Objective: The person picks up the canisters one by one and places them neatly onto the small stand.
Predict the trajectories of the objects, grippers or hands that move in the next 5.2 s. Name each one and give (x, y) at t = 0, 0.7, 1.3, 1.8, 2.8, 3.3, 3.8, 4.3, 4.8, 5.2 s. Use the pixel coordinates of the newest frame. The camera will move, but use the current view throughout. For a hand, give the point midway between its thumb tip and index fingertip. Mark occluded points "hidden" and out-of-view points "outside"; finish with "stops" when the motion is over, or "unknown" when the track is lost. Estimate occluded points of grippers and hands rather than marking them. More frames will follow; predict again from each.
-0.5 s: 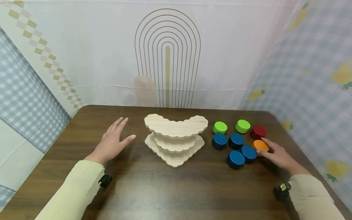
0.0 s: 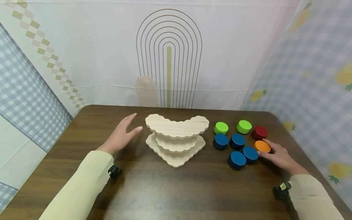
orange canister: (262, 148) (262, 148) (266, 147) (267, 141) (236, 123) (217, 118) (201, 114) (183, 113) (169, 113) (161, 115)
left hand: (140, 120) (150, 118) stops
right hand: (262, 145) (261, 147) (263, 147) (264, 140) (233, 123) (214, 118) (198, 115) (181, 114) (168, 114) (160, 116)

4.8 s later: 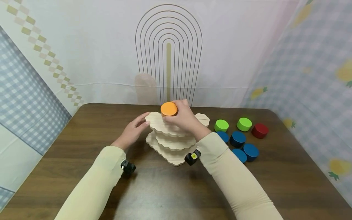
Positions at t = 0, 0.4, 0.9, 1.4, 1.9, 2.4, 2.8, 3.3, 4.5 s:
orange canister: (169, 111) (161, 113) (156, 112) stops
right hand: (168, 112) (160, 114) (155, 114) (153, 113) (158, 110) (179, 116) (194, 125) (216, 133) (253, 145)

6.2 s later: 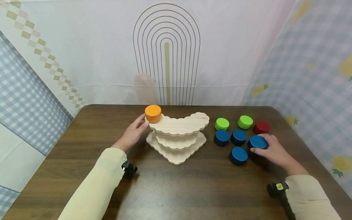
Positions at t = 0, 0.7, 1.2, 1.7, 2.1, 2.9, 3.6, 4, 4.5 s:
blue canister: (257, 144) (243, 130) (223, 119) (201, 118) (185, 118) (169, 121) stops
right hand: (255, 143) (241, 128) (221, 117) (199, 117) (182, 119) (166, 123) (167, 120) (179, 124) (204, 133)

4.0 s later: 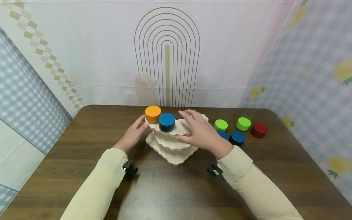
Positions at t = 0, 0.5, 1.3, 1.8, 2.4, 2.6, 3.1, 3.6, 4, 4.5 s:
blue canister: (237, 156) (237, 156) (237, 156) (237, 156) (237, 156) (237, 156) (235, 151) (223, 138) (215, 130) (198, 124)
right hand: (179, 124) (203, 133) (230, 144) (233, 150) (234, 154) (235, 155) (232, 149) (219, 137) (210, 129) (194, 124)

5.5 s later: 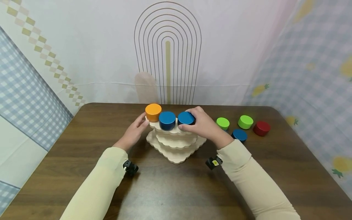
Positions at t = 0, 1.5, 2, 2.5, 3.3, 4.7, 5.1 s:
blue canister: (239, 136) (239, 136) (239, 136) (239, 136) (240, 135) (215, 116) (207, 115)
right hand: (183, 121) (223, 126) (235, 130) (238, 134) (238, 133) (213, 114) (205, 115)

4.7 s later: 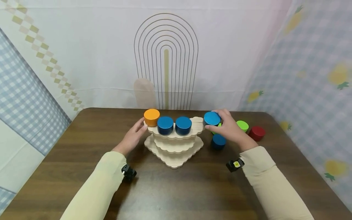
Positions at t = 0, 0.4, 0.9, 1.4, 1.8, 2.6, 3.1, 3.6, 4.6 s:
blue canister: (212, 120) (203, 119) (199, 120) stops
right hand: (210, 119) (201, 119) (197, 121) (198, 119) (203, 117) (235, 119) (250, 123) (257, 127) (259, 131)

